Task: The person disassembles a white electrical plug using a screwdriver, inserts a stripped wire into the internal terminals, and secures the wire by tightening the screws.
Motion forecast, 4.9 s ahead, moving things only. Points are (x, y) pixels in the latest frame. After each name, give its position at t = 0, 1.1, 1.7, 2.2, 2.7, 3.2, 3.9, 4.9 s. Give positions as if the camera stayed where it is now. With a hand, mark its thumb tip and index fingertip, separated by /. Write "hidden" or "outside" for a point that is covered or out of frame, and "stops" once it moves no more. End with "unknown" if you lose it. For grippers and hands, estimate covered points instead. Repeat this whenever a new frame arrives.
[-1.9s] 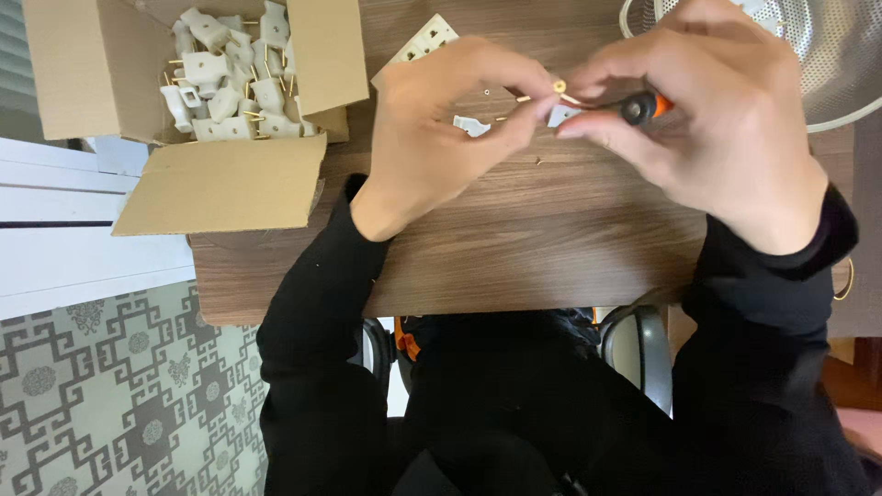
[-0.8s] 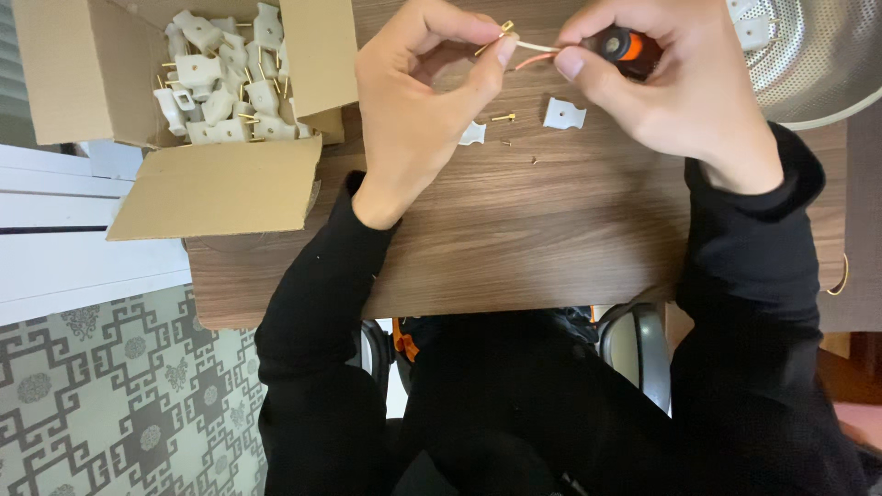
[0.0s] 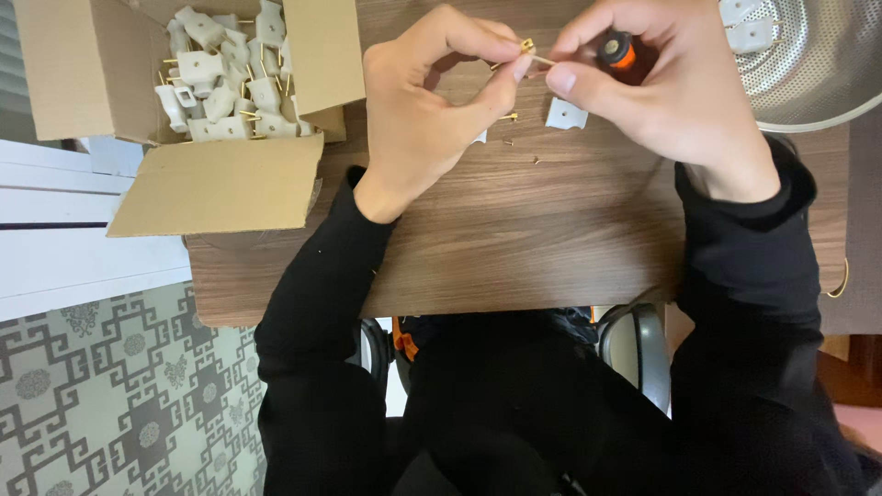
brass plug pin: (524, 47) (537, 56) (538, 60) (540, 64) (540, 63) (542, 68) hidden (523, 65)
orange and black screwdriver: (619, 51) (654, 44) (653, 47) (655, 48) (651, 54) (648, 58) (640, 59) (633, 63)
cable with stripped wire ends: (547, 62) (573, 64) (569, 66) (569, 63) (567, 62) (559, 68) (556, 70) (549, 79)
left hand: (523, 60)/(513, 55) (535, 71)/(527, 58) (535, 77)/(530, 65) (537, 76)/(530, 65) (535, 72)/(532, 65) (536, 73)/(534, 73) (503, 51)/(539, 44) (522, 78)/(532, 61)
right hand: (544, 66)/(559, 67) (580, 50)/(589, 71) (576, 53)/(585, 69) (572, 50)/(586, 68) (565, 59)/(577, 68) (556, 63)/(570, 75) (557, 65)/(568, 77) (551, 72)/(563, 79)

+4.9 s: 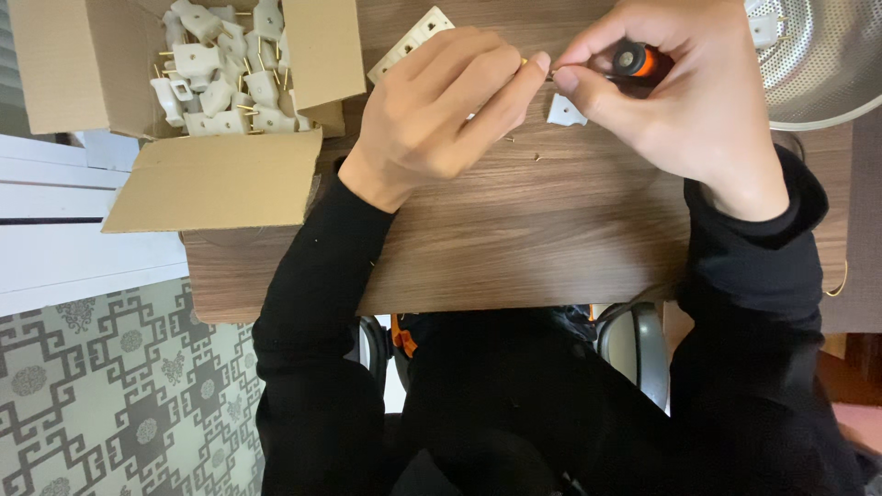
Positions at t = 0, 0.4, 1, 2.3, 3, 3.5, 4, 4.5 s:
brass plug pin: (525, 62) (515, 69) (501, 78) hidden hidden hidden (493, 67) (500, 78)
orange and black screwdriver: (637, 61) (632, 59) (632, 59) (589, 93) (622, 70) (608, 70) (623, 64) (622, 65)
cable with stripped wire ends: (551, 76) (548, 72) (548, 74) (531, 69) (548, 70) (543, 65) (551, 65) (550, 67)
left hand: (523, 75)/(534, 57) (521, 64)/(526, 72) (531, 74)/(530, 57) (521, 68)/(530, 91) (520, 60)/(536, 56) (522, 60)/(521, 77) (521, 65)/(532, 55) (526, 61)/(528, 62)
right hand: (552, 69)/(566, 76) (547, 67)/(561, 76) (553, 65)/(564, 75) (564, 53)/(547, 68) (547, 58)/(552, 76) (547, 50)/(556, 68) (554, 51)/(561, 69) (558, 53)/(563, 71)

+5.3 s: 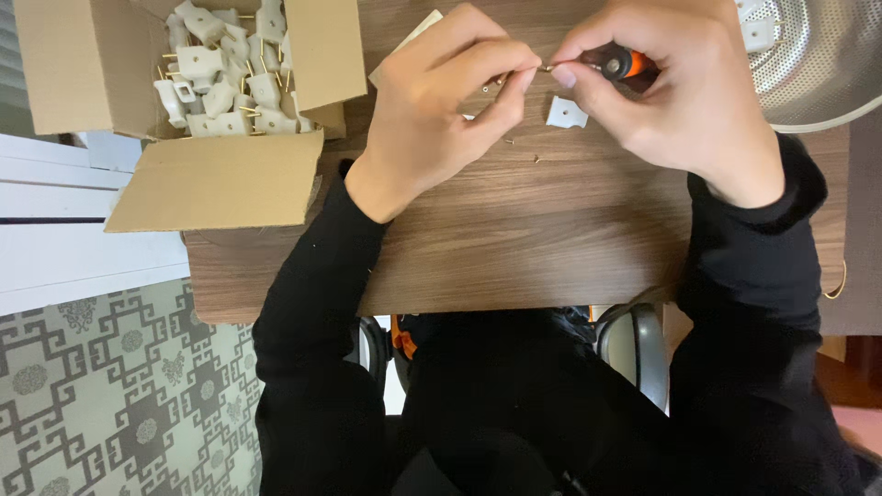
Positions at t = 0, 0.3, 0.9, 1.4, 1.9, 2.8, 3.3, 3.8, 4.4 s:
brass plug pin: (500, 80) (525, 39) (546, 61) (550, 66) (548, 65) (549, 70) (552, 71) (553, 76) (548, 58)
orange and black screwdriver: (624, 63) (657, 52) (658, 70) (652, 73) (645, 78) (636, 87) (646, 80) (651, 75) (654, 51)
cable with stripped wire ends: (549, 68) (573, 54) (572, 60) (569, 65) (577, 65) (584, 76) (592, 74) (596, 73) (601, 52)
left hand: (523, 58)/(530, 63) (513, 42)/(539, 15) (530, 64)/(544, 52) (533, 67)/(548, 58) (537, 62)/(545, 58) (535, 64)/(541, 68) (539, 71)/(546, 76) (546, 82)/(551, 78) (551, 79)/(550, 51)
right hand: (557, 58)/(563, 70) (576, 44)/(585, 59) (575, 45)/(584, 66) (567, 48)/(578, 70) (568, 47)/(575, 68) (555, 54)/(570, 79) (563, 56)/(570, 84) (557, 63)/(576, 87) (563, 39)/(568, 61)

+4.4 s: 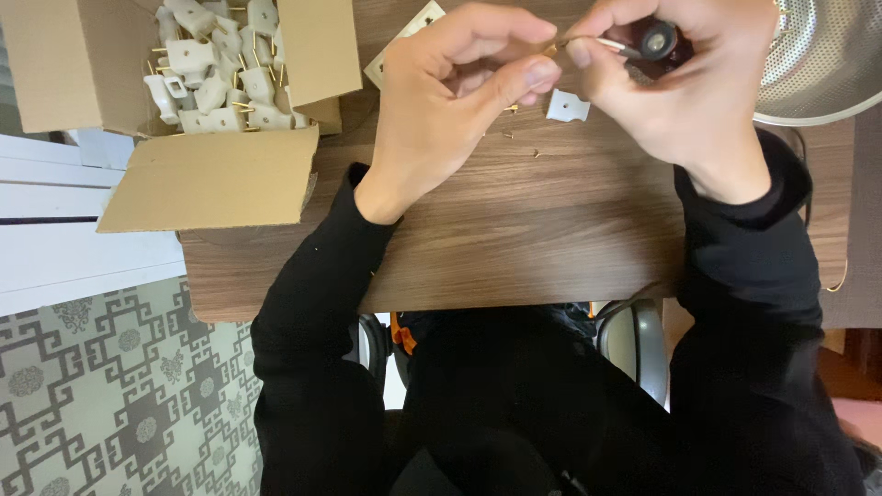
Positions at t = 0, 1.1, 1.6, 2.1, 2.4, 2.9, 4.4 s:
brass plug pin: (550, 50) (552, 59) (553, 67) (553, 68) (547, 52) (499, 180) (520, 170)
orange and black screwdriver: (659, 41) (665, 58) (663, 74) (651, 78) (667, 44) (597, 171) (573, 161)
cable with stripped wire ends: (604, 43) (606, 56) (607, 66) (599, 71) (586, 39) (553, 166) (538, 164)
left hand: (552, 72)/(551, 42) (536, 56)/(542, 46) (538, 62)/(546, 54) (537, 61)/(546, 56) (532, 53)/(539, 47) (506, 178)/(510, 177) (530, 179)/(530, 177)
right hand: (565, 29)/(570, 53) (575, 44)/(584, 59) (572, 53)/(582, 67) (555, 59)/(571, 74) (591, 39)/(590, 33) (544, 173)/(551, 156) (541, 168)/(546, 166)

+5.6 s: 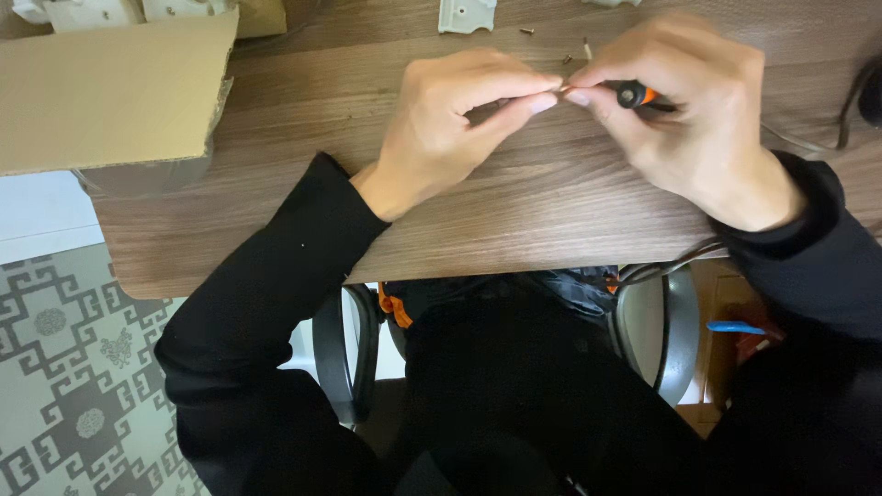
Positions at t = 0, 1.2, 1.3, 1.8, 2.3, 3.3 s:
orange and black screwdriver: (638, 95) (645, 108) (643, 109) (636, 114) (629, 117) (639, 132)
cable with stripped wire ends: (572, 88) (579, 96) (576, 98) (575, 100) (571, 101) (573, 109)
left hand: (545, 98)/(555, 85) (538, 102)/(548, 87) (539, 103)/(547, 88) (541, 107)/(549, 94) (541, 104)/(546, 98) (546, 111)/(553, 105)
right hand: (566, 83)/(578, 83) (584, 83)/(591, 93) (583, 83)/(589, 94) (579, 84)/(589, 96) (576, 83)/(588, 98) (578, 92)/(582, 102)

